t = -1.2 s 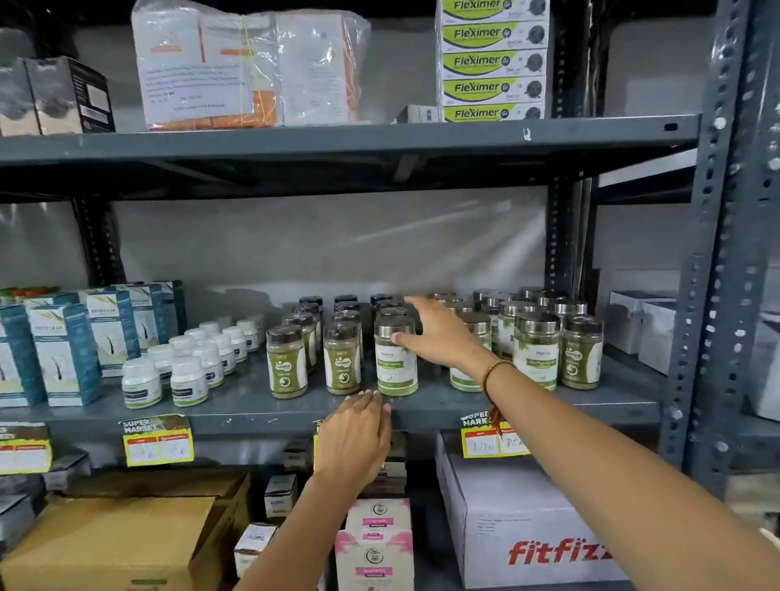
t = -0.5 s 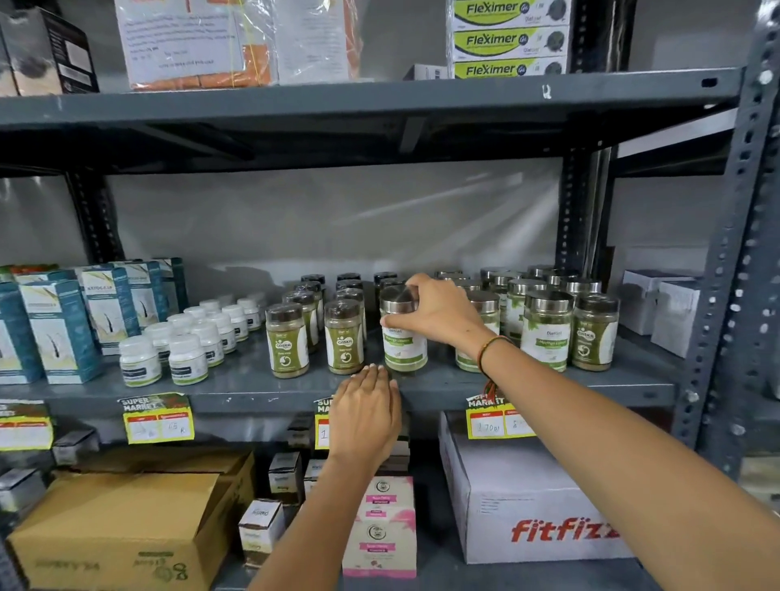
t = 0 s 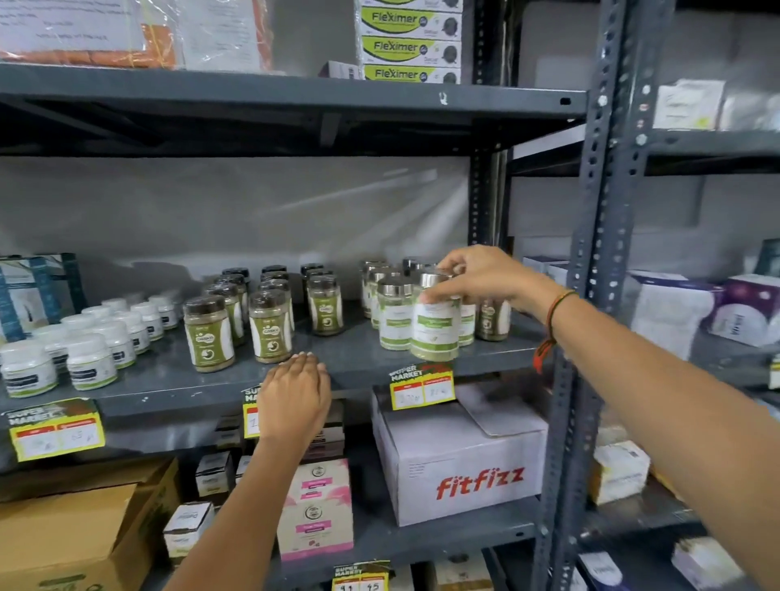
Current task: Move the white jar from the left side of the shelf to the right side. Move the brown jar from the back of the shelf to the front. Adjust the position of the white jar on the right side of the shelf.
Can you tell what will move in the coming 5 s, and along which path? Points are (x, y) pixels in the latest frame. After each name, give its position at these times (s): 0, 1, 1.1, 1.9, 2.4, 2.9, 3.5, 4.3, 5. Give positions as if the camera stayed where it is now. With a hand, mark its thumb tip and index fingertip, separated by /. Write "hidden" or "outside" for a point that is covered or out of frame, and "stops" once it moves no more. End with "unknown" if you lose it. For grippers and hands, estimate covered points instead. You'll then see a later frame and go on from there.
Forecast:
white-labelled jar with silver lid: (435, 317) (528, 312) (528, 311) (526, 305) (526, 305) (526, 305) (526, 305) (527, 310) (510, 308)
brown jar with olive label and dark lid: (494, 313) (494, 313) (494, 313) (492, 301) (455, 219) (334, 301) (326, 319) stops
right hand: (420, 297)/(434, 278) (513, 302)/(535, 285) (514, 301)/(534, 285) (486, 297)/(481, 275) (453, 226)/(447, 189) (331, 296)/(326, 270) (325, 311)/(309, 283) (505, 273)/(520, 267) (490, 286)/(511, 279)

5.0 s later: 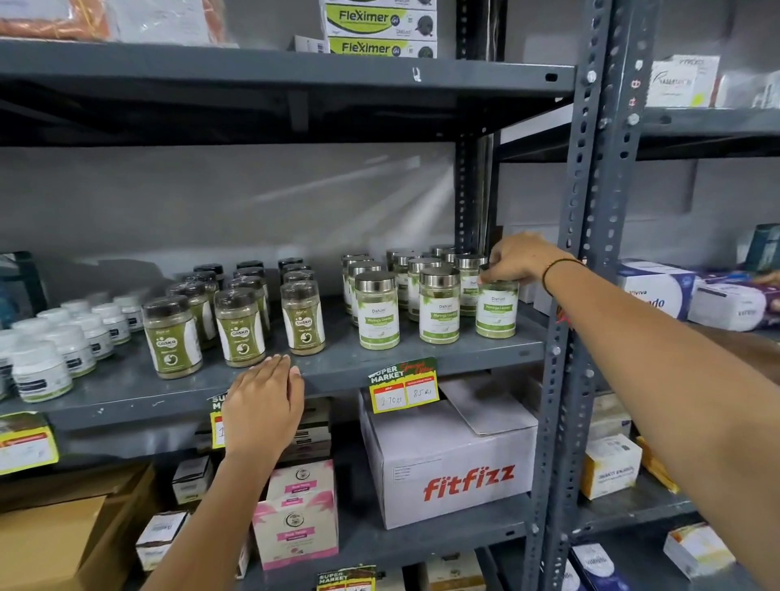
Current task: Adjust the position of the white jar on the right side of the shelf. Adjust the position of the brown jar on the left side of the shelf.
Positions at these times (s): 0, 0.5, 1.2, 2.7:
right hand: (476, 280)/(498, 272) (476, 281)/(483, 265) (421, 290)/(429, 271) (280, 306)/(294, 284)

